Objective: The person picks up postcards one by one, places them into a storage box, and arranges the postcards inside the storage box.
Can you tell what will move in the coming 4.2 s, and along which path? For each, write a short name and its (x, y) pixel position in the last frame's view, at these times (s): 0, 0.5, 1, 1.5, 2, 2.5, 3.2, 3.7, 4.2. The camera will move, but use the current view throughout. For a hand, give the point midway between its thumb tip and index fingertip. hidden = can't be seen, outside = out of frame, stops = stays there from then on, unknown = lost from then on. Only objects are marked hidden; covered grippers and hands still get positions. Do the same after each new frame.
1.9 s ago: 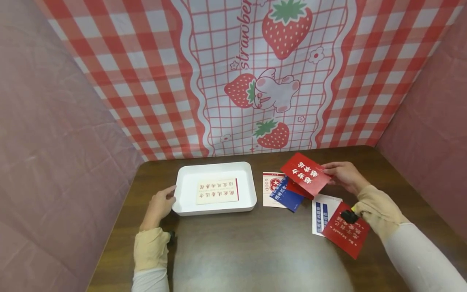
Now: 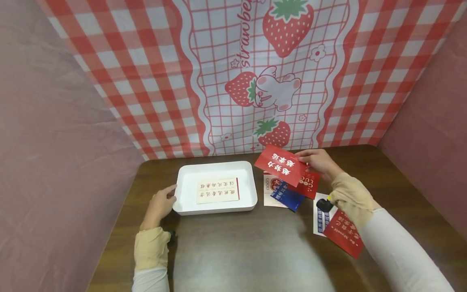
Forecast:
red postcard with white Chinese characters: (281, 165) (273, 165) (261, 169) (249, 176) (234, 186) (228, 189) (218, 198) stops
right hand: (300, 156) (292, 156) (279, 159) (265, 163) (251, 171) (243, 176) (238, 179) (249, 171) (261, 168)

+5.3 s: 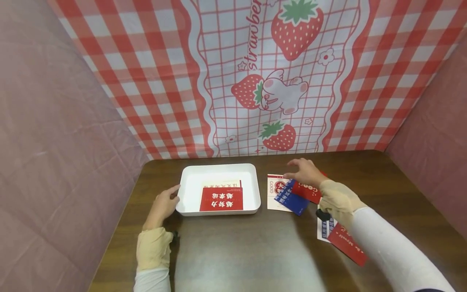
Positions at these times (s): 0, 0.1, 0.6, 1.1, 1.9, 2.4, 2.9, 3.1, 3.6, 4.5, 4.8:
right hand: (290, 170) (292, 170) (299, 175) (304, 177) (311, 181) (314, 183) (320, 183) (321, 183) (325, 181) (329, 180) (328, 178)

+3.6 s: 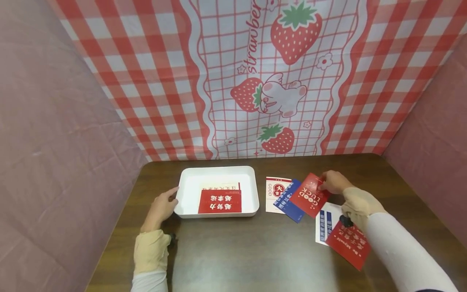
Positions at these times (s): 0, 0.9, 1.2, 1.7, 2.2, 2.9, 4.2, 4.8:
red GOOD LUCK postcard: (311, 195) (310, 194) (310, 193) (306, 191) (301, 183) (293, 180) (271, 177) (259, 180)
right hand: (323, 184) (327, 183) (326, 181) (323, 178) (318, 173) (313, 171) (294, 169) (281, 173)

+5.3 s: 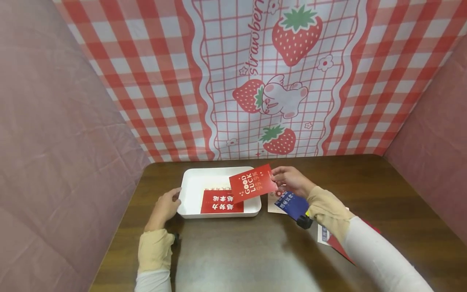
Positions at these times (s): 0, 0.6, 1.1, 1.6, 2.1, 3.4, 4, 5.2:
red GOOD LUCK postcard: (253, 183) (238, 191) (227, 196) (222, 200) stops
right hand: (274, 177) (258, 183) (249, 189) (254, 186) (260, 183) (286, 185) (293, 191) (303, 196)

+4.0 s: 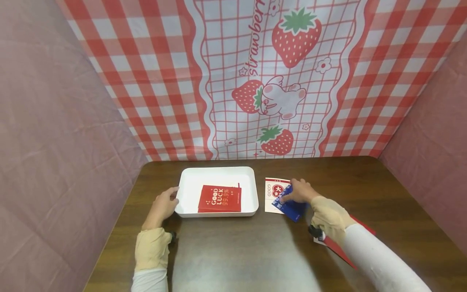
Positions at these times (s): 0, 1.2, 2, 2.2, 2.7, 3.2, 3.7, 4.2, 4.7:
blue postcard with white text: (293, 203) (294, 202) (292, 203) (291, 201) (290, 198) (289, 194) (287, 188) (285, 182) (286, 177)
right hand: (290, 191) (300, 196) (306, 191) (307, 189) (304, 184) (302, 179) (302, 175) (297, 168) (292, 165)

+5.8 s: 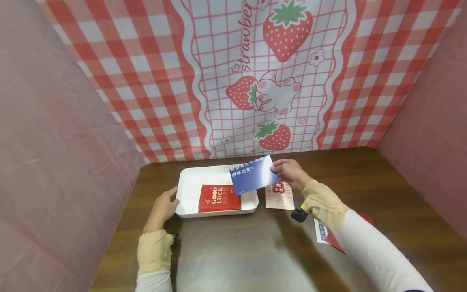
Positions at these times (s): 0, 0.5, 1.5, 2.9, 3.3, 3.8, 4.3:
blue postcard with white text: (255, 175) (248, 177) (235, 186) (224, 197) stops
right hand: (275, 168) (267, 170) (254, 177) (251, 182) (259, 180) (265, 182) (269, 183)

